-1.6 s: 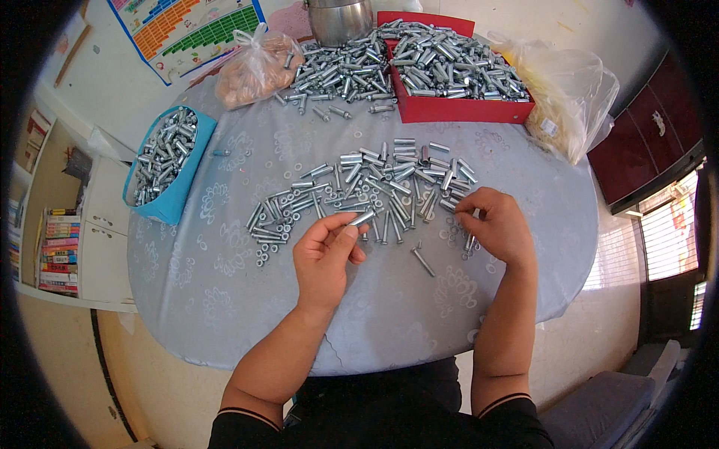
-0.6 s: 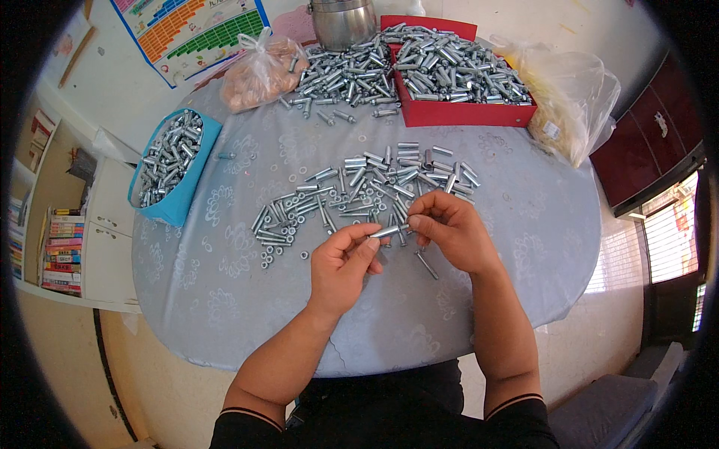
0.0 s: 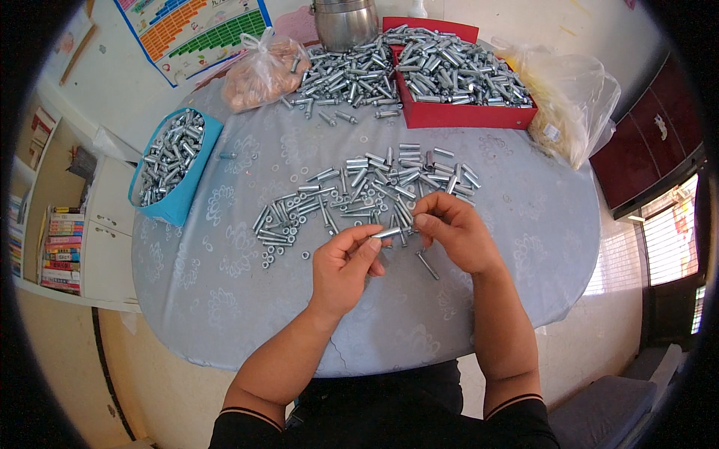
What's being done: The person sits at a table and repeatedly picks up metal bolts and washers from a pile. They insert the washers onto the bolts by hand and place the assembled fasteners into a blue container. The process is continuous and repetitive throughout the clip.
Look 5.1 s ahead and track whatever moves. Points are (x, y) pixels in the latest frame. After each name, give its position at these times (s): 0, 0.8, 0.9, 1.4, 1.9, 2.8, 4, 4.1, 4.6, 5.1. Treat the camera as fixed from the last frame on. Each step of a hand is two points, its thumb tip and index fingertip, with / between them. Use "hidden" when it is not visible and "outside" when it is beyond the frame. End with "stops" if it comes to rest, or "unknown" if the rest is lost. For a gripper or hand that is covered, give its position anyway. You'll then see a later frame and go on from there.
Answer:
silver expansion bolt with sleeve: (389, 232) (388, 231) (387, 231) (365, 217) (326, 223) (219, 269) (336, 221) (327, 225) (341, 231) (350, 237)
small hex nut: hidden hidden hidden hidden hidden hidden hidden (381, 217) (374, 227) (373, 231)
left hand: (376, 243)/(380, 229) (374, 241)/(380, 227) (373, 240)/(379, 228) (351, 228)/(356, 214) (313, 235)/(319, 218) (207, 280)/(211, 268) (322, 227)/(327, 213) (316, 236)/(320, 221) (326, 244)/(333, 228) (333, 245)/(340, 230)
right hand: (417, 220)/(415, 218) (414, 222)/(408, 221) (412, 226)/(407, 221) (419, 212)/(418, 204) (413, 210)/(415, 205) (280, 265)/(271, 253) (386, 212)/(388, 209) (383, 221)/(386, 216) (375, 237)/(375, 218) (373, 241)/(373, 225)

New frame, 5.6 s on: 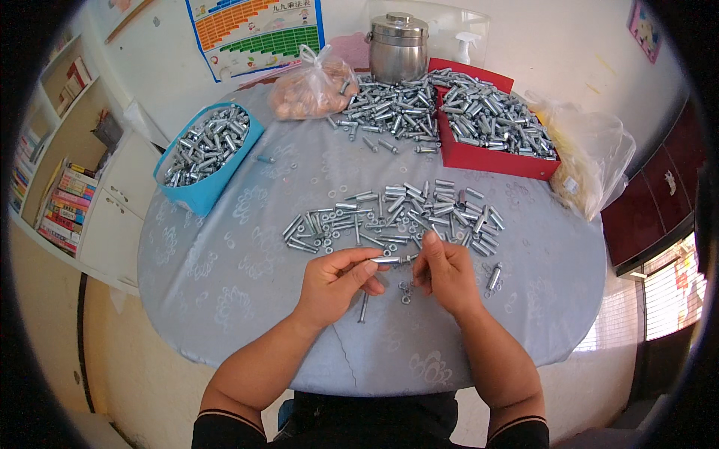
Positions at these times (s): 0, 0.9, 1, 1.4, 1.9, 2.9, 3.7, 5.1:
silver expansion bolt with sleeve: (388, 260) (387, 259) (388, 261) (391, 264) (387, 263) (401, 269) hidden hidden
right hand: (413, 251)/(412, 265) (407, 259)/(408, 262) (410, 264)/(411, 264) (405, 264)/(407, 257) (406, 264)/(408, 259) (416, 259)/(415, 259) (503, 203)/(492, 193) (470, 249)/(470, 241)

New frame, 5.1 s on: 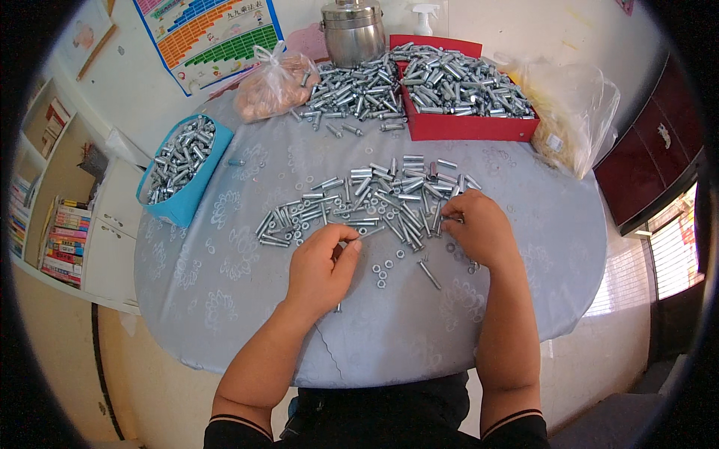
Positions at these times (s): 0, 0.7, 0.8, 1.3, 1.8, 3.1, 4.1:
silver metal sleeve: hidden (397, 227) (397, 227) (391, 234) (372, 236) (364, 234) hidden
right hand: (448, 225)/(448, 215) (406, 238)/(395, 221) (406, 238)/(396, 221) (403, 239)/(393, 225) (391, 243)/(387, 229) (459, 250)/(458, 240) (399, 233)/(394, 229)

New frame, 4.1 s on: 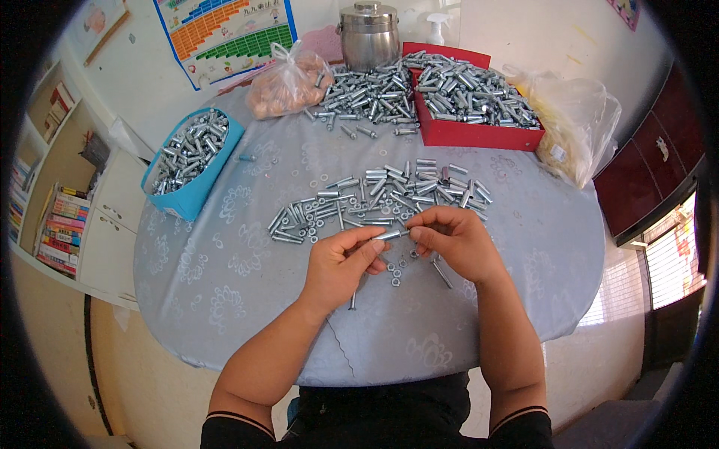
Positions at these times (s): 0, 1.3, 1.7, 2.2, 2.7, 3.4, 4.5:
silver bolt: hidden (429, 261) (415, 249) (398, 240) stops
silver metal sleeve: hidden (428, 260) (414, 249) (397, 240) stops
right hand: (415, 232)/(410, 228) (487, 269)/(483, 264) (475, 258)/(474, 255) (426, 237)/(426, 234) (421, 246)/(422, 240) (422, 257)/(416, 249) (413, 238)/(415, 242)

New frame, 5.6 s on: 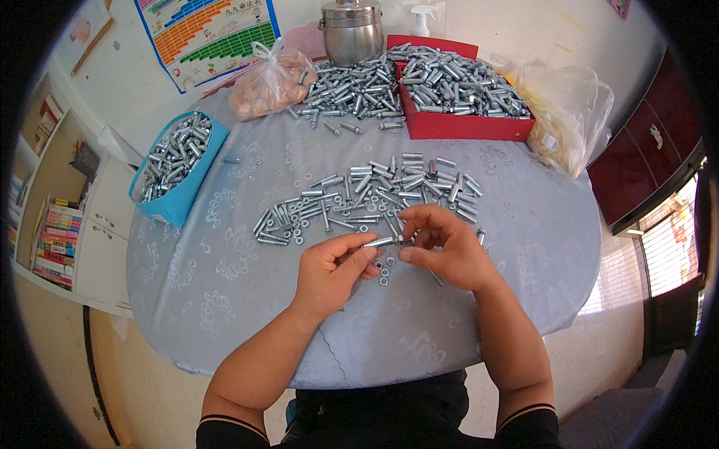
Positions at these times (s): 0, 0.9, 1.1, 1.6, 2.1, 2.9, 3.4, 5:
silver bolt: (432, 271) (432, 271) (432, 271) (432, 271) (432, 271) (432, 271) (403, 280) (360, 225)
left hand: (369, 251)/(374, 236) (372, 253)/(377, 239) (372, 254)/(377, 239) (374, 260)/(378, 240) (345, 232)/(345, 213) (364, 245)/(365, 232) (389, 279)/(392, 265) (343, 232)/(341, 221)
right hand: (405, 244)/(405, 232) (406, 243)/(403, 237) (403, 243)/(403, 242) (401, 241)/(398, 240) (426, 191)/(417, 183) (447, 261)/(451, 252) (416, 289)/(420, 281) (500, 164)/(493, 160)

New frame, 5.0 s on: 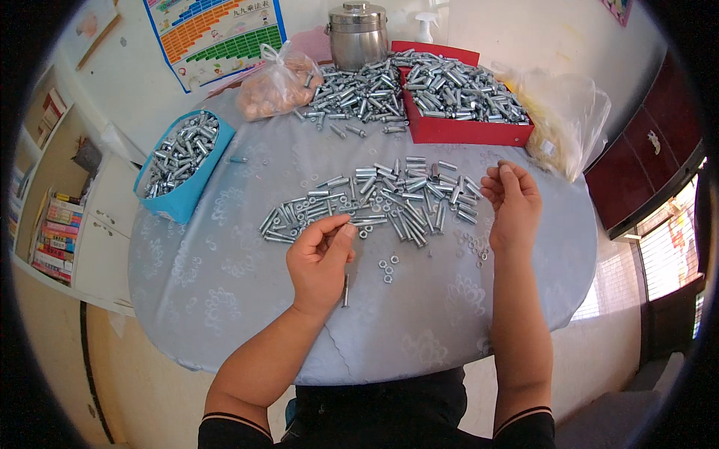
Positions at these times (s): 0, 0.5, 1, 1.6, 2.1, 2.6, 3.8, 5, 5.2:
silver bolt: (366, 223) (370, 227) (377, 230) (375, 231) (377, 236) (376, 233) (428, 252) stops
silver metal sleeve: hidden hidden (417, 213) (387, 230) (382, 236) (374, 233) (426, 251) stops
left hand: (349, 230)/(348, 220) (351, 233)/(351, 223) (358, 236)/(357, 225) (359, 238)/(360, 225) (367, 243)/(369, 226) (363, 240)/(369, 231) (415, 258)/(419, 247) stops
right hand: (500, 168)/(493, 164) (454, 200)/(461, 192) (432, 210)/(431, 206) (405, 233)/(404, 225) (402, 235)/(399, 230) (465, 222)/(465, 217) (458, 260)/(461, 258) (488, 259)/(487, 251) (484, 268)/(484, 259)

